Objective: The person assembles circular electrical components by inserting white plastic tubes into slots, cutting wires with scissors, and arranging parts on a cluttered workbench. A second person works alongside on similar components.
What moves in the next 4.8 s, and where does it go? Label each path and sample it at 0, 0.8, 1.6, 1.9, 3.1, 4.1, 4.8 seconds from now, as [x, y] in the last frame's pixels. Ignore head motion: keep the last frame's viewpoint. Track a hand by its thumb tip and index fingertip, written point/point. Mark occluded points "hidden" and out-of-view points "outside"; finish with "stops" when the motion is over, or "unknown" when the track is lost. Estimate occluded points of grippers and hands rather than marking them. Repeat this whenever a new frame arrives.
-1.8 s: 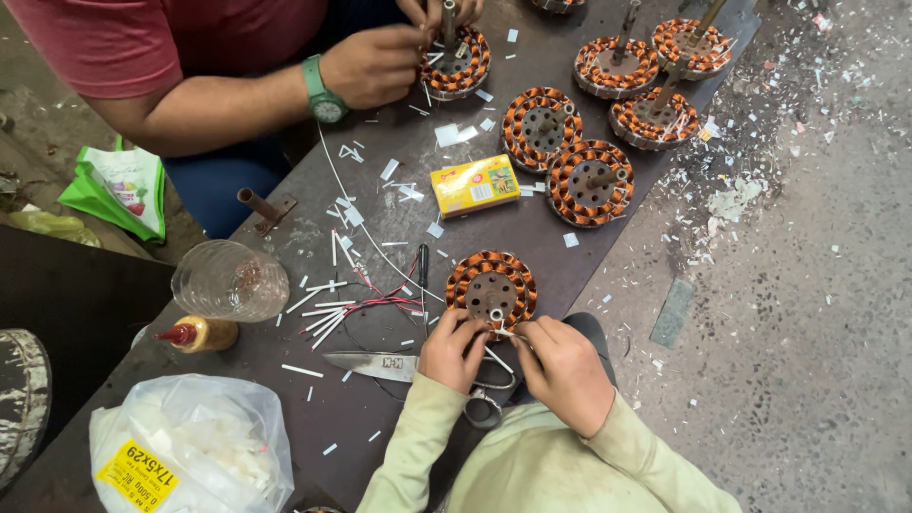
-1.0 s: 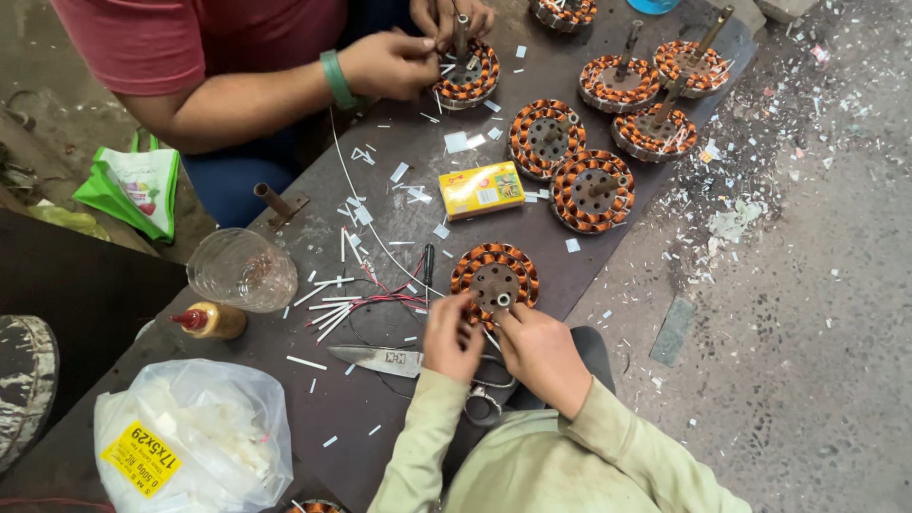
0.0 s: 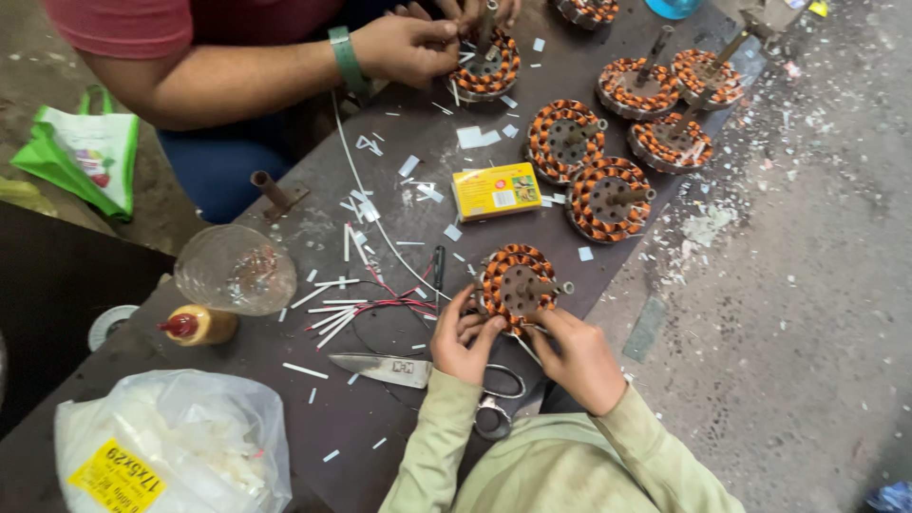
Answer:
right hand: [528, 332]/[528, 315] [551, 356]/[552, 323] [558, 342]/[562, 336] [551, 343]/[557, 337] [553, 396]/[538, 367] [558, 389]/[542, 361] [541, 350]/[549, 350]

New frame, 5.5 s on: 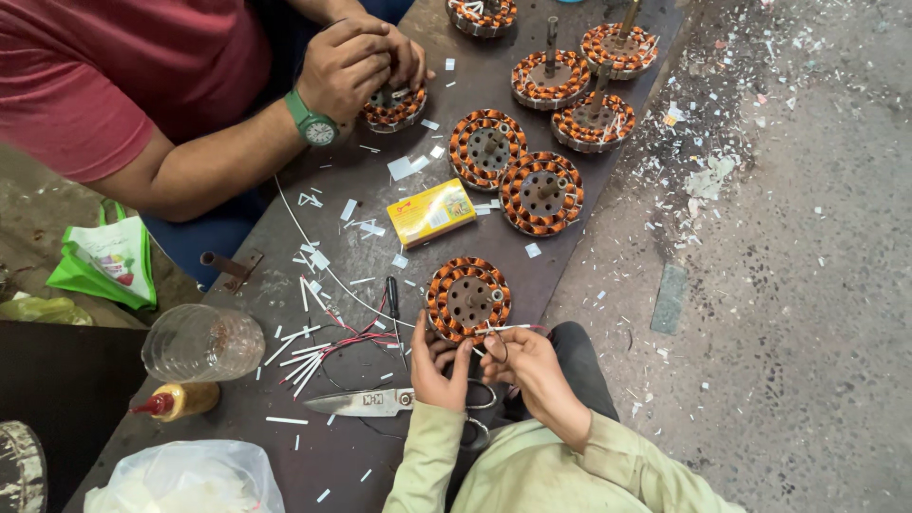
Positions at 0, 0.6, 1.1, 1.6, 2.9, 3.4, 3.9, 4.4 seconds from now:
left hand: [469, 345]/[424, 311] [468, 332]/[468, 312] [472, 331]/[470, 322] [463, 323]/[459, 312] [466, 356]/[457, 343] [439, 349]/[434, 337] stops
right hand: [493, 342]/[490, 345] [497, 353]/[501, 342] [490, 354]/[494, 344] [481, 335]/[475, 316] [516, 294]/[511, 301] [494, 312]/[495, 304] stops

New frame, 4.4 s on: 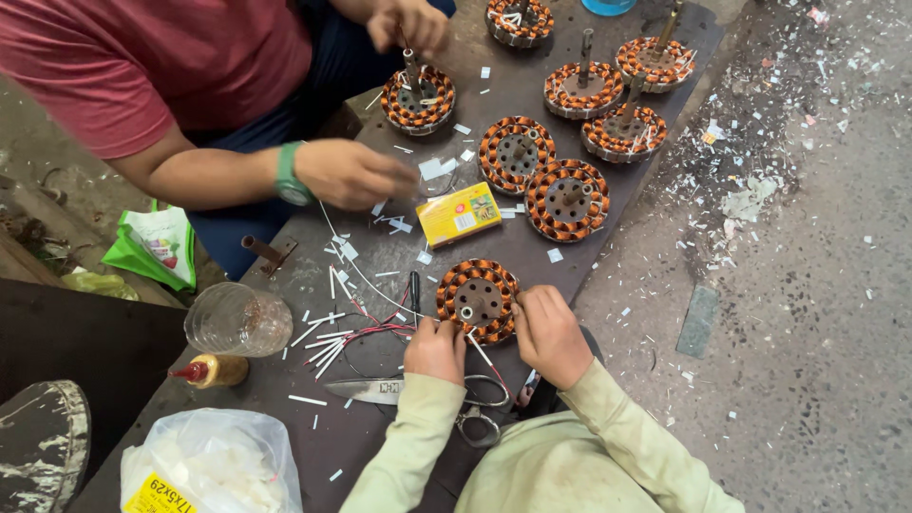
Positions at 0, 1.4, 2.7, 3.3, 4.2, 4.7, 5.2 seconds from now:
left hand: [460, 336]/[453, 331] [462, 339]/[461, 330] [400, 185]/[397, 173] [408, 161]/[406, 157] [448, 316]/[449, 311] [468, 325]/[442, 302] [477, 310]/[470, 303]
right hand: [517, 308]/[519, 302] [512, 259]/[518, 258] [504, 275]/[510, 254] [502, 273]/[508, 253] [493, 379]/[498, 371] [498, 376]/[505, 365] [497, 325]/[495, 308]

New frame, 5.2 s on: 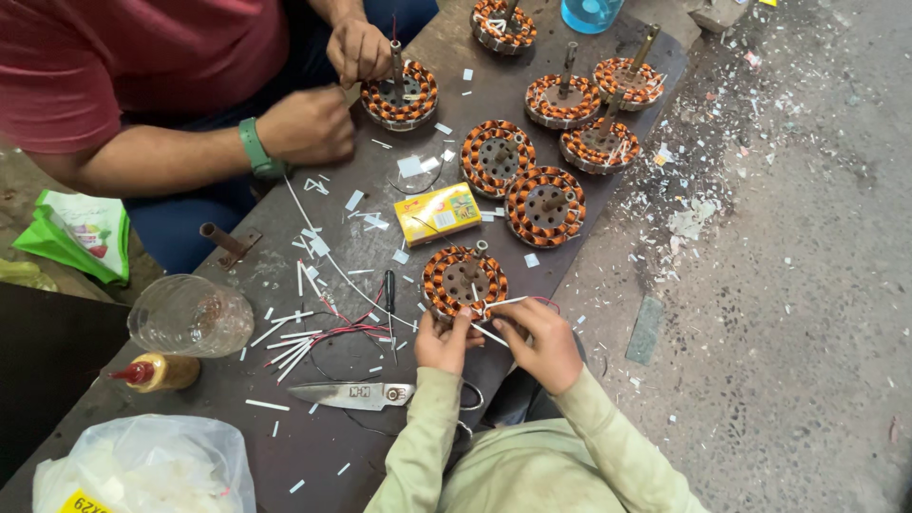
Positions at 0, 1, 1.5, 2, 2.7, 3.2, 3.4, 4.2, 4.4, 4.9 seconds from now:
right hand: [498, 324]/[497, 308] [486, 314]/[483, 305] [482, 318]/[481, 304] [504, 303]/[507, 299] [503, 329]/[507, 325] [508, 320]/[509, 308] [486, 319]/[485, 305] [483, 321]/[489, 308] [486, 321]/[493, 310] [481, 317]/[483, 294]

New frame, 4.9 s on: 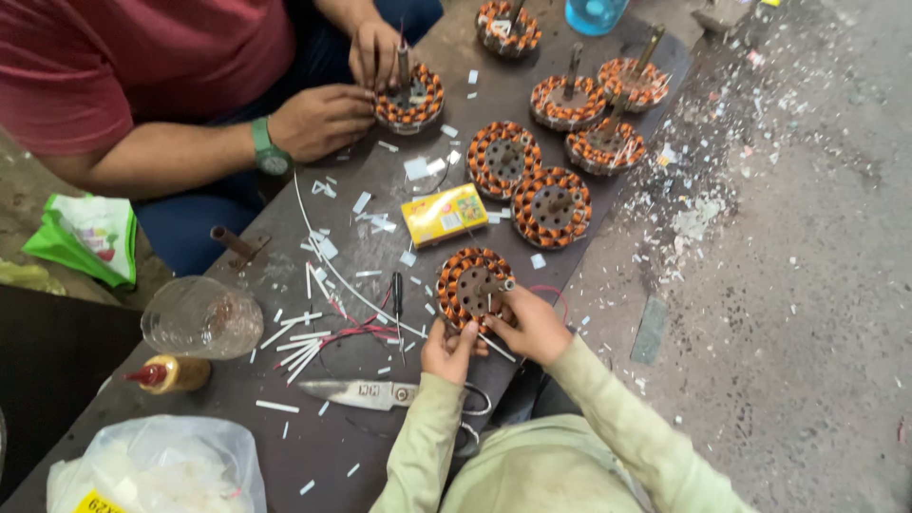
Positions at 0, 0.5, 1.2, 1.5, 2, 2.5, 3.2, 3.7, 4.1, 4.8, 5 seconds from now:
right hand: [492, 322]/[494, 299] [540, 359]/[539, 352] [531, 339]/[530, 329] [534, 342]/[529, 335] [533, 347]/[536, 332] [521, 355]/[523, 344] [547, 350]/[542, 333] [574, 351]/[591, 312] [552, 342]/[558, 318] [508, 335]/[508, 326] [502, 337]/[504, 329]

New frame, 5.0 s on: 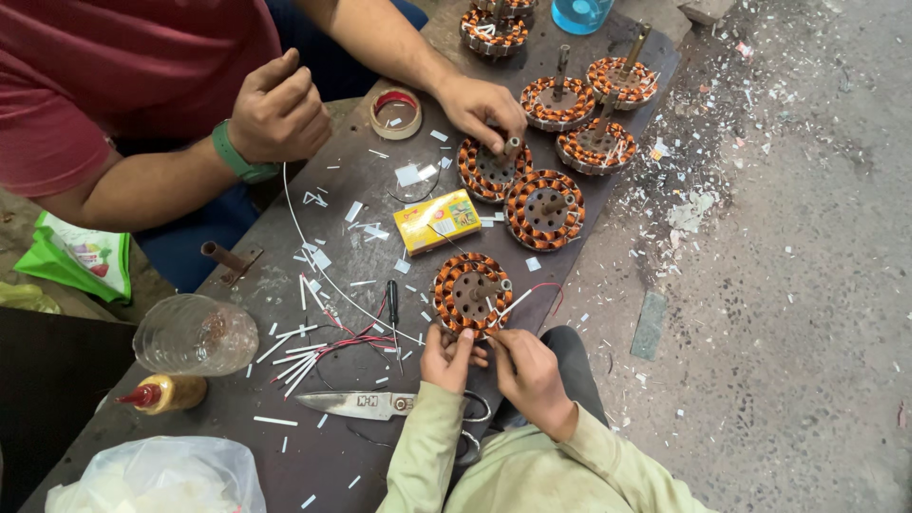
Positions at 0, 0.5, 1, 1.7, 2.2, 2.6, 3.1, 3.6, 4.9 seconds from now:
left hand: [468, 332]/[462, 326] [470, 335]/[460, 324] [481, 330]/[475, 307] [479, 316]/[466, 317] [468, 314]/[454, 316] [472, 320]/[457, 312] [458, 325]/[456, 317] [477, 343]/[467, 322] [469, 330]/[470, 334]
right hand: [498, 344]/[498, 336] [492, 342]/[492, 329] [501, 343]/[494, 323] [500, 349]/[499, 331] [491, 349]/[488, 330] [497, 342]/[494, 328] [479, 321]/[487, 320] [503, 302]/[504, 313] [535, 287]/[527, 303]

